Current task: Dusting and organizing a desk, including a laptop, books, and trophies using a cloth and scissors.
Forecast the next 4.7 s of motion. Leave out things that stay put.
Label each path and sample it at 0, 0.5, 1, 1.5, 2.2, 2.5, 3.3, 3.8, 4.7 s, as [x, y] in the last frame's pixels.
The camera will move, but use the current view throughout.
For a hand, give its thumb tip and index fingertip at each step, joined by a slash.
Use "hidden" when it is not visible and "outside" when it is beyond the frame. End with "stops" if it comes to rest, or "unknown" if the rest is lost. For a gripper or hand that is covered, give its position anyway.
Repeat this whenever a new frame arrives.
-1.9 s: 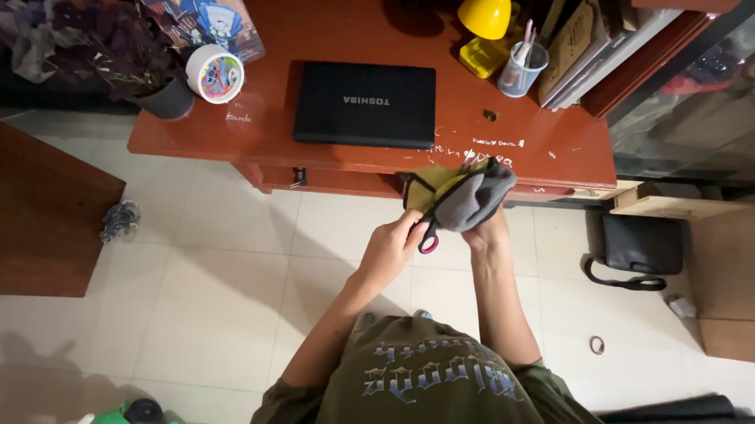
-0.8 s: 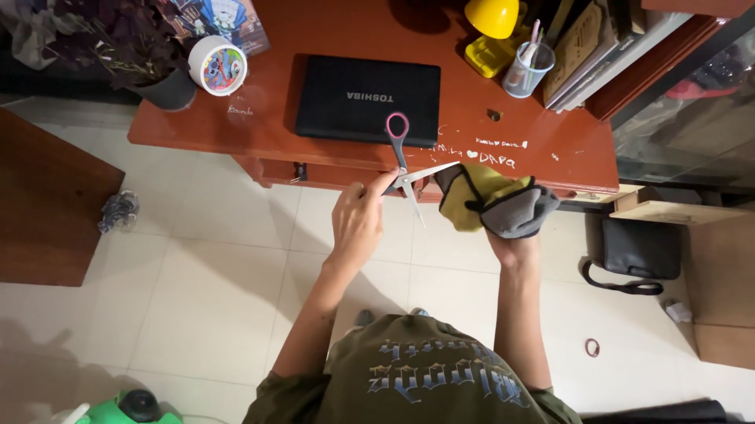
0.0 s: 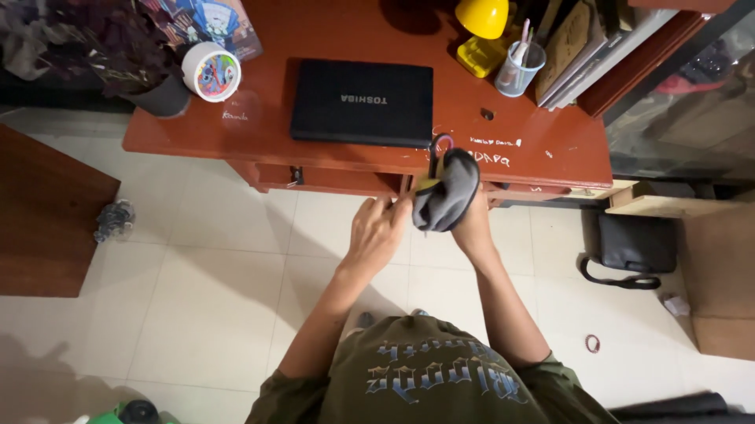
scissors with black and pink handles: [432, 173] [412, 192] [419, 175] [412, 187] [410, 187] [420, 198] [428, 202] [394, 188] [387, 193]
yellow and grey cloth: [446, 191] [429, 211] [432, 202] [541, 178] [458, 205] [436, 209] [483, 191] [554, 187] [412, 213]
left hand: [399, 205]/[407, 193] [390, 216]/[395, 195] [404, 218]/[402, 206] [393, 207]/[388, 200] [402, 205]/[395, 198] [407, 227]/[408, 212] [422, 221]/[419, 213] [370, 209]/[379, 181] [379, 220]/[384, 208]
right hand: [448, 186]/[449, 165] [422, 209]/[426, 170] [446, 188]/[444, 182] [581, 161]/[568, 159] [473, 194]/[451, 179] [449, 194]/[438, 182] [511, 171]/[496, 167] [588, 168]/[573, 158] [421, 202]/[405, 172]

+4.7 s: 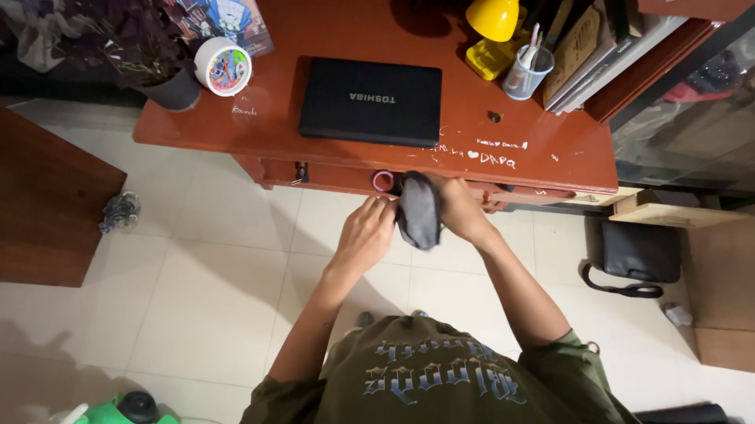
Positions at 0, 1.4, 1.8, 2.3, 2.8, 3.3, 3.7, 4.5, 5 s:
scissors with black and pink handles: [394, 188] [389, 180] [427, 189] [436, 201] [432, 213] [415, 183] [416, 181] [415, 176] [420, 181]
yellow and grey cloth: [419, 210] [507, 168] [458, 187] [447, 198] [482, 177] [470, 207] [449, 213] [440, 211] [447, 210]
left hand: [385, 216]/[391, 204] [372, 198]/[349, 163] [408, 209]/[411, 192] [422, 213]/[421, 219] [413, 222]/[417, 235] [412, 203]/[415, 197] [416, 206]/[415, 194] [407, 207]/[413, 198] [413, 214]/[418, 211]
right hand: [428, 199]/[413, 168] [546, 156]/[511, 144] [472, 191]/[444, 173] [455, 183]/[449, 174] [502, 154]/[489, 151] [473, 194]/[459, 180] [441, 204]/[450, 180] [421, 214]/[420, 194] [434, 198]/[440, 176]

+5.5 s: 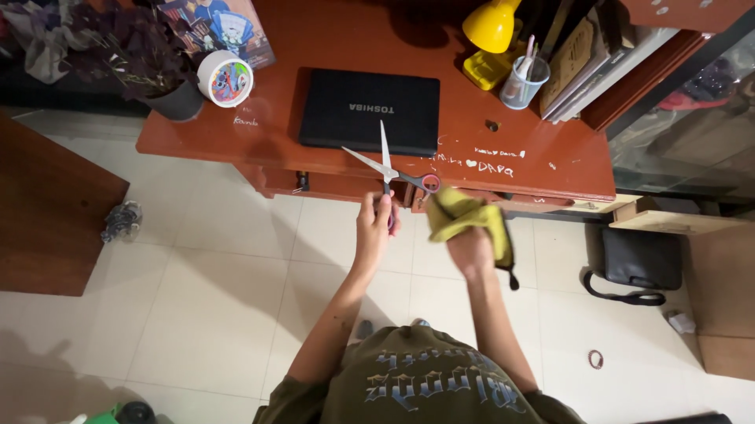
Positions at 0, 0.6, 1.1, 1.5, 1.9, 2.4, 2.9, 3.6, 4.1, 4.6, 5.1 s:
scissors with black and pink handles: [388, 173] [432, 192] [436, 193] [435, 195] [394, 180] [408, 190] [390, 196] [383, 193] [401, 194] [405, 192] [400, 204]
yellow and grey cloth: [472, 221] [445, 207] [447, 209] [454, 221] [493, 204] [467, 220] [439, 255] [448, 221] [437, 228] [450, 237] [462, 230]
left hand: [387, 196]/[393, 198] [418, 219]/[416, 212] [420, 227]/[415, 226] [417, 227]/[413, 219] [384, 207]/[381, 205] [406, 215]/[404, 220] [381, 200]/[394, 203] [402, 207]/[417, 176] [406, 201]/[428, 187] [404, 200]/[428, 180] [417, 210]/[423, 206]
right hand: [483, 207]/[464, 199] [429, 203]/[422, 194] [431, 211]/[427, 215] [429, 215]/[429, 207] [485, 198]/[526, 193] [443, 211]/[442, 205] [402, 252]/[402, 243] [431, 212]/[443, 188] [416, 220]/[432, 195] [477, 202]/[440, 193] [453, 210]/[448, 197]

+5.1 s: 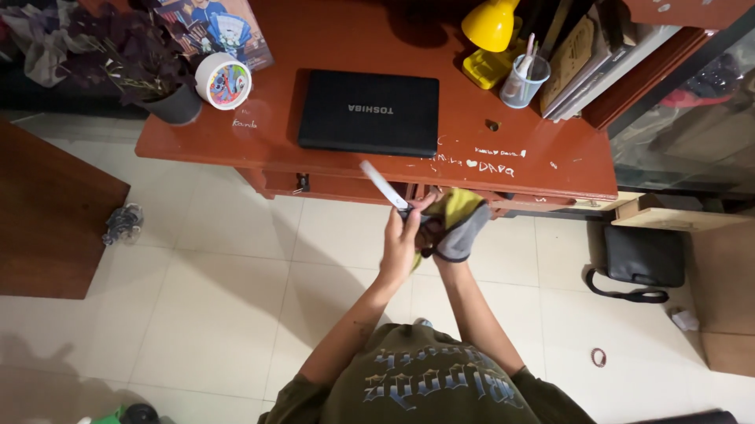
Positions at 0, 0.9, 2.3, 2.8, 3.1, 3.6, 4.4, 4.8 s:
scissors with black and pink handles: [399, 204] [402, 201] [390, 204] [417, 200] [458, 192] [575, 108] [536, 38] [532, 56]
yellow and grey cloth: [455, 224] [440, 250] [521, 174] stops
left hand: [416, 209]/[422, 206] [408, 207]/[423, 207] [402, 215]/[400, 216] [424, 212]/[426, 207] [459, 201]/[460, 194] [490, 181]/[494, 176] [481, 115]/[485, 106] [489, 108]/[490, 99]
right hand: [452, 210]/[447, 197] [407, 236]/[409, 224] [501, 186]/[509, 162] [495, 188]/[499, 171] [481, 218]/[468, 211] [582, 144]/[576, 141] [542, 65]/[546, 64] [531, 77]/[540, 81]

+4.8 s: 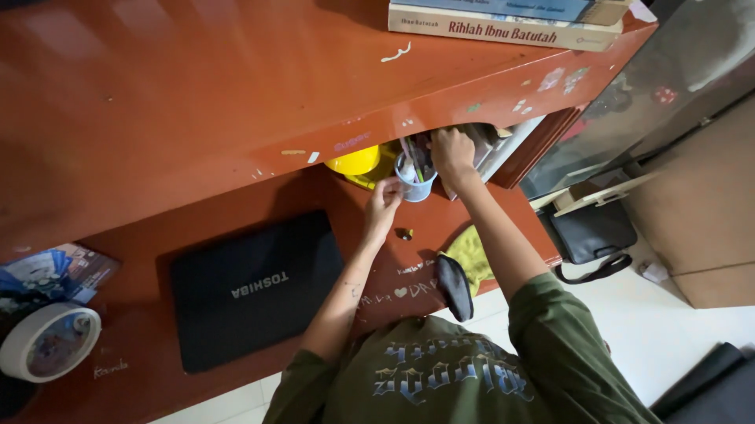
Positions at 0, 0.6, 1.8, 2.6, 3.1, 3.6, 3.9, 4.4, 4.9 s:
yellow and grey cloth: [466, 265] [466, 265] [466, 265] [466, 265] [449, 264] [436, 254] [499, 243] [482, 243] [455, 251]
small gold trinket: [406, 234] [406, 234] [406, 234] [406, 234] [393, 244] [376, 251] [377, 251] [394, 247] [398, 251]
left hand: [402, 191]/[398, 180] [404, 188]/[400, 175] [402, 190]/[398, 176] [404, 218]/[400, 202] [394, 245]/[391, 237] [375, 253]/[367, 246] [378, 252]/[371, 243] [385, 244]/[392, 237] [390, 247]/[398, 237]
right hand: [428, 144]/[439, 144] [429, 141]/[437, 129] [441, 138]/[441, 133] [469, 219]/[474, 209] [408, 270]/[426, 235] [401, 243]/[411, 216] [468, 222]/[485, 201] [444, 226]/[465, 205] [415, 244]/[411, 240]

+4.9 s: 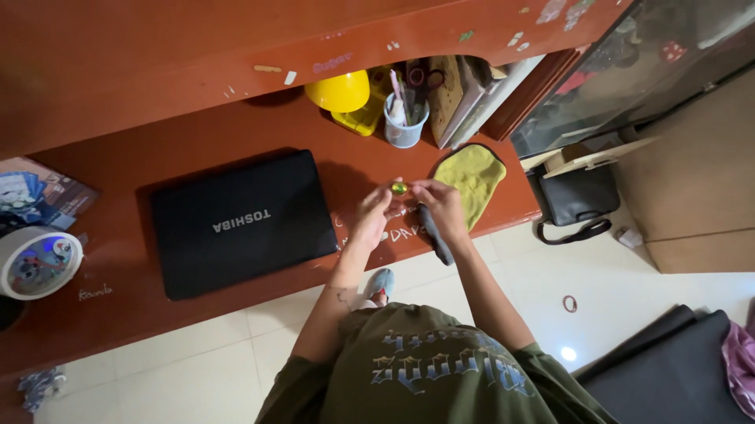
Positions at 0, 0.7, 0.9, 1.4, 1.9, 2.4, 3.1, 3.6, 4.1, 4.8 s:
small gold trinket: [399, 188] [422, 110] [423, 111] [412, 111] hidden hidden hidden hidden hidden hidden
left hand: [389, 190]/[398, 180] [367, 189]/[371, 178] [364, 192]/[368, 181] [366, 190]/[371, 180] [363, 191]/[369, 181] [364, 191]/[369, 182] [360, 190]/[364, 181] [357, 189]/[362, 180] [378, 160]/[383, 152] [376, 160]/[380, 153]
right hand: [415, 187]/[411, 183] [428, 107]/[429, 105] [429, 106]/[430, 104] [419, 105]/[415, 102] [420, 104]/[416, 102] [409, 115]/[406, 118] [410, 104]/[408, 109] [436, 121]/[421, 119] [414, 129]/[399, 124] [419, 130]/[422, 129]

